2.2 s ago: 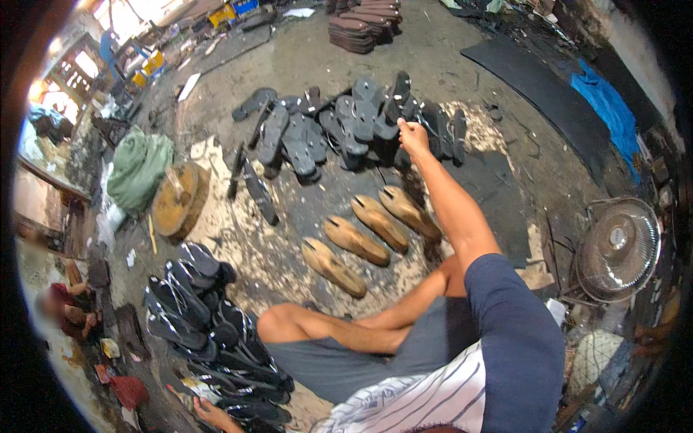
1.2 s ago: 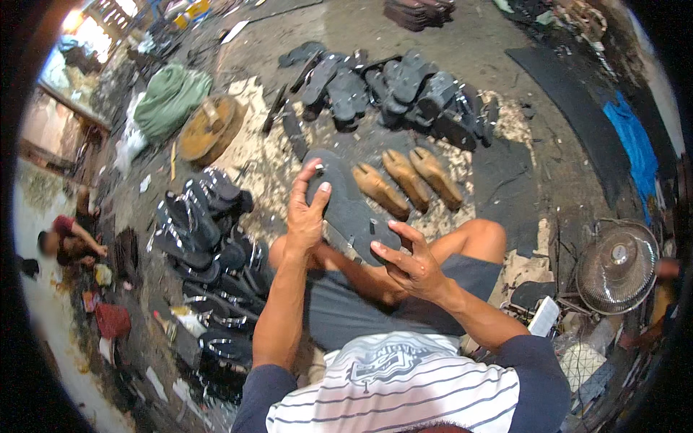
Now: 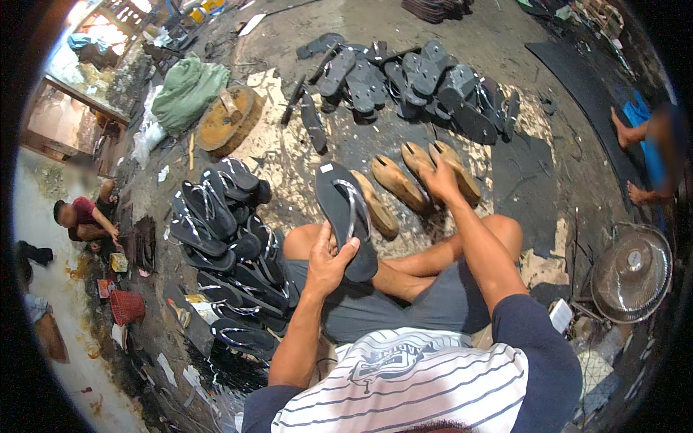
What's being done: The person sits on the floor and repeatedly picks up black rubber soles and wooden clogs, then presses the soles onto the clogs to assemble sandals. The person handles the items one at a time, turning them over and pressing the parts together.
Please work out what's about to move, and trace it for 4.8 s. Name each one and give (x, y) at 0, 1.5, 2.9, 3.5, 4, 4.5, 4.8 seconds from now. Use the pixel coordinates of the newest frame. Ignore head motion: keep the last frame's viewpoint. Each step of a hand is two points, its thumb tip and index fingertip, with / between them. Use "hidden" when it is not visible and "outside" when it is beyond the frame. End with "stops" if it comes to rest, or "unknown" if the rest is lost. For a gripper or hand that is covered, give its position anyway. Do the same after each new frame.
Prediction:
black flip-flop with silver straps: (345, 220) (326, 223) (346, 293) (373, 291) (347, 218) (336, 196) (329, 194)
wooden shoe last: (423, 171) (331, 230) (367, 303) (357, 307) (332, 253) (323, 230) (321, 233)
left hand: (356, 243)/(342, 216) (332, 241)/(288, 205) (327, 309)/(365, 301) (368, 332)/(319, 263) (308, 250)/(328, 185) (362, 250)/(331, 210) (363, 253)/(319, 210)
right hand: (420, 168)/(433, 157) (352, 284)/(359, 242) (378, 230)/(348, 239) (340, 247)/(355, 258) (401, 276)/(349, 257) (371, 241)/(367, 207) (368, 236)/(364, 206)

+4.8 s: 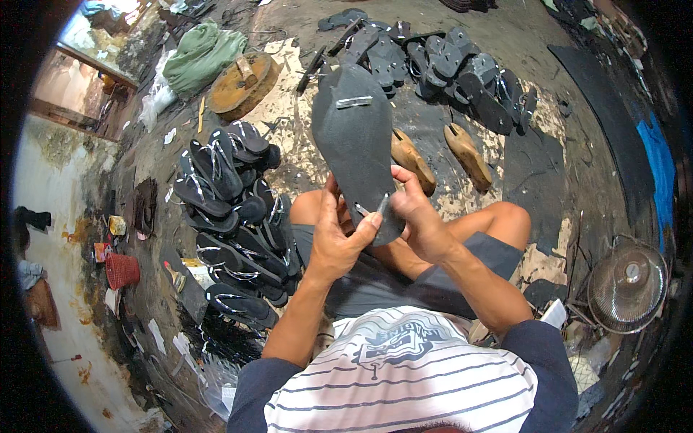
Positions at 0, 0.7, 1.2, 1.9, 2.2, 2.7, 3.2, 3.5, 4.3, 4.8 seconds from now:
black flip-flop with silver straps: (355, 149) (214, 226) hidden hidden hidden hidden hidden hidden hidden hidden
black flip-flop with silver straps: (486, 106) (486, 106) (475, 105) (438, 226) (401, 253) (403, 261) (401, 236) (368, 196) (335, 169) (326, 188)
wooden shoe last: (340, 189) (332, 202) (440, 151) stops
wooden shoe last: (413, 160) (413, 160) (413, 160) (413, 160) (413, 160) (413, 160) (413, 160) (414, 159) (359, 176) (350, 190)
left hand: (380, 216)/(339, 169) (184, 236)/(201, 214) (182, 266)/(171, 264) (425, 208)/(428, 173) (382, 228)/(389, 216) (387, 248)/(382, 231) (398, 223)/(355, 179) (376, 219)/(360, 186) (340, 210)/(328, 183) (273, 140)/(294, 111)
right hand: (388, 199)/(385, 170) (367, 219)/(372, 189) (494, 115)/(506, 108) (437, 174)/(431, 166) (392, 220)/(390, 202) (390, 237)/(387, 214) (403, 203)/(402, 194) (418, 145)/(423, 139) (379, 230)/(400, 186) (367, 248)/(391, 207)

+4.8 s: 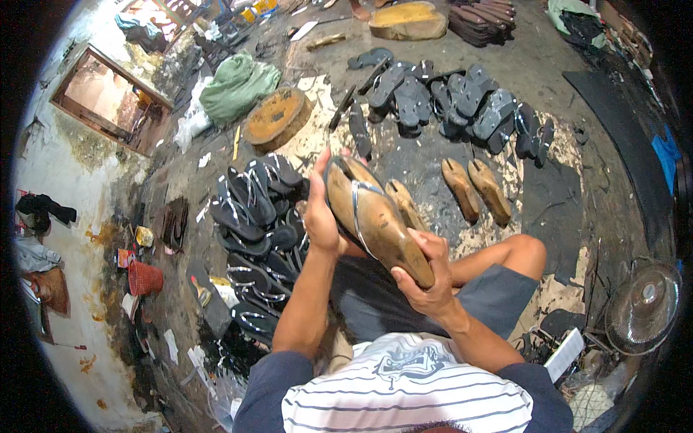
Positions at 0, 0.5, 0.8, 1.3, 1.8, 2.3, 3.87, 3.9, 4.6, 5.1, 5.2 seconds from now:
black flip-flop with silver straps: (360, 216) (394, 270) (386, 283) (385, 273) (375, 279) (415, 285) (316, 216) (308, 211) hidden hidden hidden
black flip-flop with silver straps: (493, 114) (493, 114) (493, 114) (493, 114) (493, 114) (493, 114) (493, 114) (493, 114) (490, 116) (487, 104) (431, 137)
wooden shoe last: (379, 222) (383, 281) (369, 295) (393, 280) (384, 285) (393, 293) (349, 215) (344, 217) (438, 194) stops
left hand: (313, 174)/(331, 150) (372, 293)/(357, 265) (357, 304)/(345, 279) (359, 287)/(362, 267) (362, 307)/(372, 309) (387, 301)/(369, 246) (289, 222)/(313, 196) (283, 218)/(306, 197) (212, 274)/(204, 272) (321, 200)/(320, 187) (366, 184)/(356, 163)
right hand: (391, 275)/(414, 237) (420, 280)/(406, 287) (427, 296)/(413, 320) (415, 222)/(390, 229) (404, 231)/(385, 238) (412, 222)/(389, 214) (372, 252)/(382, 216) (366, 255)/(371, 223) (479, 139)/(480, 151) (474, 138)/(469, 146) (438, 202)/(434, 204)

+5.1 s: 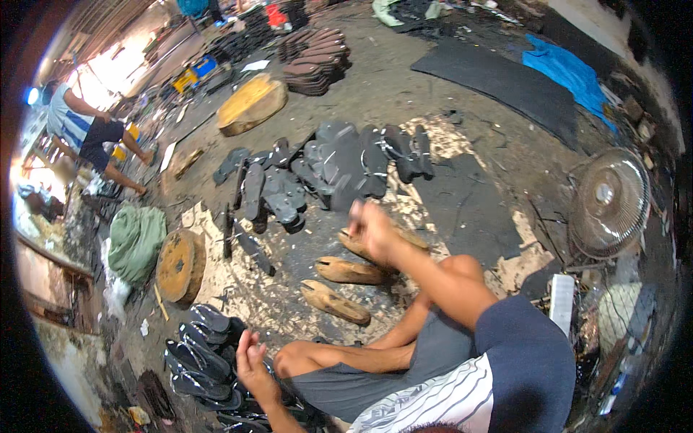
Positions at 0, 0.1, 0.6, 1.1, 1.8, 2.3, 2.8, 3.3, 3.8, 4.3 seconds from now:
black flip-flop with silver straps: (346, 173) (304, 254) (366, 387) (341, 349) (251, 326) (255, 384) (272, 394) (296, 384) (359, 391) (341, 398)
wooden shoe last: (350, 271) (350, 271) (350, 271) (350, 271) (327, 343) (300, 354) (308, 362) (309, 352) (371, 370) (366, 377)
left hand: (252, 346)/(245, 333) (278, 320)/(260, 301) (355, 372)/(347, 364) (385, 366)/(336, 339) (270, 341)/(260, 333) (200, 356)/(204, 316) (210, 362)/(211, 328) (335, 367)/(283, 359) (358, 398)/(351, 381) (357, 408)/(360, 404)
right hand: (355, 207)/(354, 215) (352, 293)/(351, 292) (354, 366)/(352, 350) (339, 322)/(339, 319) (360, 360)/(349, 330) (343, 388)/(329, 352) (351, 389)/(338, 359) (345, 394)/(335, 363) (356, 324)/(344, 332) (344, 330)/(330, 342)

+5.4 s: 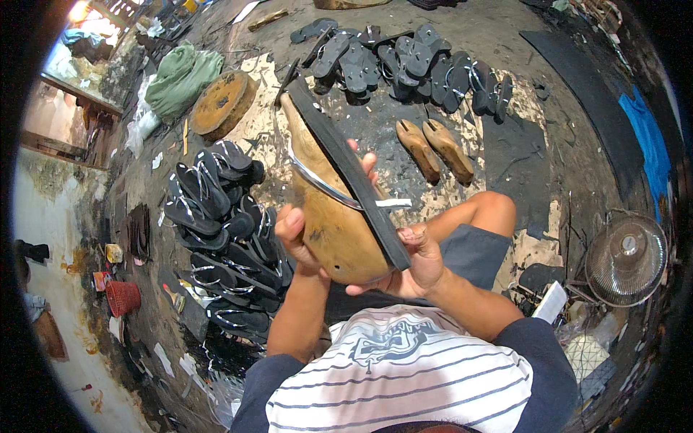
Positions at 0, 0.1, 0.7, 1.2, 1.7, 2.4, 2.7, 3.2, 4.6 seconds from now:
black flip-flop with silver straps: (349, 173) (351, 159) (338, 153) (283, 191) (232, 199) hidden hidden hidden hidden
black flip-flop with silver straps: (457, 81) (457, 81) (457, 81) (457, 81) (457, 81) (474, 82) (476, 79) (364, 193) (326, 181)
wooden shoe last: (330, 211) (331, 183) (327, 194) (305, 189) (332, 197) (409, 161) (409, 161) (409, 161) (396, 160)
left hand: (299, 208)/(329, 149) (325, 195)/(324, 159) (365, 219)/(323, 169) (251, 202)/(291, 163) (201, 216)/(217, 179) (186, 272)/(172, 280) (191, 226)/(174, 227) (351, 182)/(341, 159) (325, 201)/(329, 193)
right hand: (401, 229)/(353, 213) (395, 228)/(378, 182) (376, 202)/(371, 176) (331, 238)/(338, 184) (362, 219)/(359, 186) (465, 105)/(472, 115) (452, 96)/(471, 107) (372, 247)/(370, 217) (402, 171)/(410, 157)

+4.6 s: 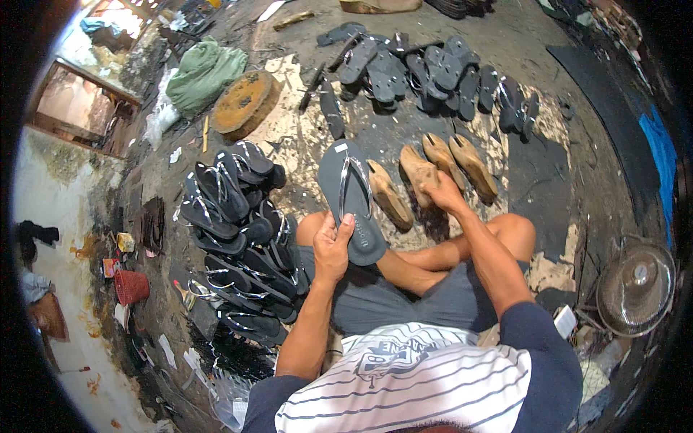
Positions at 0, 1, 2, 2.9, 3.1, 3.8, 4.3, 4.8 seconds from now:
black flip-flop with silver straps: (351, 200) (302, 271) (372, 305) (413, 326) (397, 253) (398, 208) (333, 226) (205, 272)
wooden shoe last: (418, 175) (347, 230) (400, 299) (391, 292) (351, 240) (377, 224) (355, 199) (406, 175)
left hand: (347, 217)/(351, 209) (267, 178)/(290, 145) (349, 304)/(389, 301) (390, 325)/(361, 252) (321, 269)/(336, 194) (398, 243)/(364, 194) (327, 235)/(323, 184) (183, 276)/(174, 275)
right hand: (424, 186)/(432, 172) (375, 278)/(395, 235) (432, 214)/(396, 223) (415, 207)/(378, 209) (417, 269)/(374, 288) (404, 238)/(410, 200) (385, 242)/(406, 196) (408, 181)/(417, 176)

